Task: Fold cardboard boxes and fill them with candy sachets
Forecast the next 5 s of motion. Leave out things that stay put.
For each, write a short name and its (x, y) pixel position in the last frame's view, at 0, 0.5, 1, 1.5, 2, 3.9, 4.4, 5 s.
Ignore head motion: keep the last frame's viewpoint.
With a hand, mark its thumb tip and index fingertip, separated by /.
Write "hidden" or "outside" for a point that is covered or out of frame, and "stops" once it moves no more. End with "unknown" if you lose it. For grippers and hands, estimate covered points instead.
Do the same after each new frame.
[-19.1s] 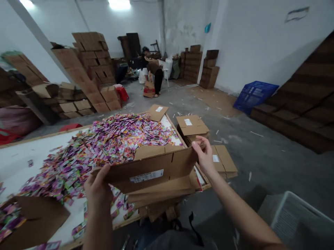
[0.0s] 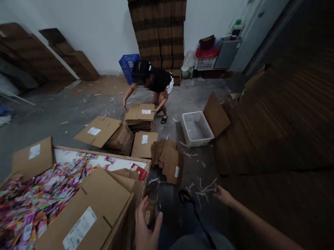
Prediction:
stack of flattened cardboard boxes: (168, 160) (168, 160) (168, 160) (165, 157) (167, 154) (100, 217) (102, 220) (112, 232)
left hand: (157, 212)/(146, 199) (170, 172)/(168, 170) (171, 171)/(166, 169) (175, 175)/(166, 174) (169, 163)/(162, 160) outside outside unknown
right hand: (214, 194)/(211, 190) (210, 180)/(208, 179) (183, 164)/(178, 159) (173, 163)/(167, 163) (178, 163)/(177, 164) (96, 187)/(100, 172) (99, 197)/(96, 192) outside

